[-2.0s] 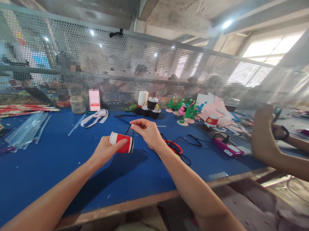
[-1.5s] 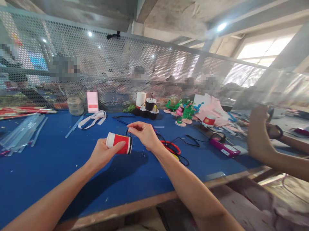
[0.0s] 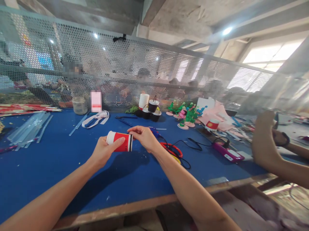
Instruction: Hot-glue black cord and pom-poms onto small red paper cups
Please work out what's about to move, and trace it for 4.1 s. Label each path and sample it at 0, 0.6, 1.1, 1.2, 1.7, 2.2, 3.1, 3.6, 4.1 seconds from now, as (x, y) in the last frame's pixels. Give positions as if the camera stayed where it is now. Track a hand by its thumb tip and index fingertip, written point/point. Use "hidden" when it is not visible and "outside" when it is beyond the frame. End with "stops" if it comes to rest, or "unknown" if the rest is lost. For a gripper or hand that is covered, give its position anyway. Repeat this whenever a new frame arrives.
left hand: (126, 138)/(123, 140) (120, 132)/(117, 137) (120, 134)/(118, 137) (121, 134)/(119, 137) (121, 133)/(121, 138) (126, 142)/(125, 143) (126, 138)/(124, 141) (124, 138)/(123, 144) (124, 140)/(122, 145)
right hand: (130, 133)/(128, 132) (126, 140)/(125, 142) (126, 140)/(125, 143) (127, 141)/(125, 144) (127, 141)/(126, 144) (131, 132)/(132, 135) (128, 133)/(120, 130) (143, 121)/(141, 122) (152, 133)/(152, 134)

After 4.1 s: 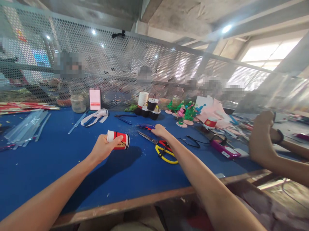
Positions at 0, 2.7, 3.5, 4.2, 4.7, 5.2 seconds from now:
small red paper cup with black cord: (118, 140) hidden (112, 135) stops
blue hot glue gun: (150, 128) (140, 139) (142, 137) (143, 135) stops
right hand: (151, 131)/(151, 133) (142, 144)/(142, 146) (143, 144)/(141, 144) (143, 141)/(142, 142) (142, 141)/(146, 147) (142, 139)/(143, 142)

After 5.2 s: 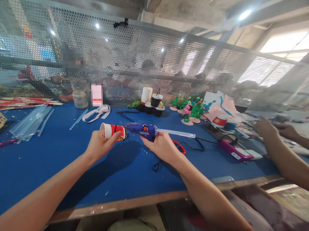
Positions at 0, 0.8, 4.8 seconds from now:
blue hot glue gun: (143, 131) (145, 132) (152, 129)
right hand: (143, 136)/(143, 140) (144, 139)/(145, 143) (192, 103)/(157, 104)

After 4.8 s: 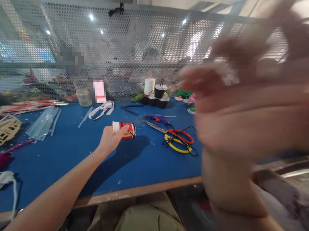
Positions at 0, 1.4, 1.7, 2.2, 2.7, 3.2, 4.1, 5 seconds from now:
small red paper cup with black cord: (124, 130) (129, 135) (127, 136) (130, 136) (131, 135) (130, 134) (129, 134) (121, 130)
left hand: (129, 127)/(126, 135) (135, 132)/(134, 133) (134, 131)/(132, 134) (136, 134)/(134, 135) (136, 135)/(136, 135) (136, 135)/(136, 135) (136, 134)/(133, 132) (126, 123)/(125, 126)
right hand: (201, 87)/(162, 93) (138, 116)/(137, 115) (140, 115)/(139, 114) (138, 117)/(137, 116) (137, 120)/(136, 119) (136, 122)/(135, 121) (135, 124)/(135, 123) (133, 124)/(136, 127)

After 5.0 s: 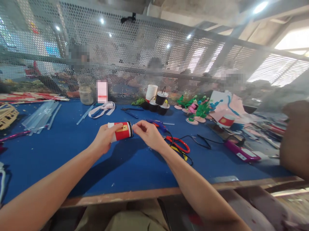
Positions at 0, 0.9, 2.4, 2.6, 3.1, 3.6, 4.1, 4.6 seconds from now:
blue hot glue gun: (158, 126) (158, 126) (154, 122) (154, 109) (146, 127) (146, 129) (146, 131) (146, 132)
left hand: (126, 124)/(124, 127) (121, 118)/(126, 126) (128, 131)/(121, 139) (127, 129)/(122, 135) (121, 122)/(116, 129) stops
right hand: (133, 126)/(135, 130) (131, 132)/(135, 134) (158, 125)/(157, 125) (152, 117)/(152, 119) (142, 133)/(144, 137) (143, 136)/(147, 141) (143, 137)/(150, 144) (144, 138)/(151, 144)

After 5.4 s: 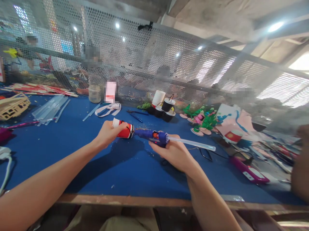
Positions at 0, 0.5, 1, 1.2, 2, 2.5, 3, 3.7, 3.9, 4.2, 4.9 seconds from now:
blue hot glue gun: (154, 137) (155, 135) (158, 133) (158, 133) (157, 134) (158, 136) (159, 132) stops
left hand: (128, 124)/(121, 131) (128, 126)/(120, 133) (129, 126)/(120, 134) (130, 127)/(119, 135) (129, 127)/(120, 134) (129, 128)/(120, 134) (131, 130)/(118, 137) (132, 130)/(119, 138) (132, 130)/(120, 138) stops
right hand: (151, 142)/(157, 150) (152, 141)/(161, 150) (154, 140)/(159, 148) (154, 140)/(159, 148) (155, 142)/(163, 151) (155, 142)/(162, 150) (155, 138)/(159, 146) stops

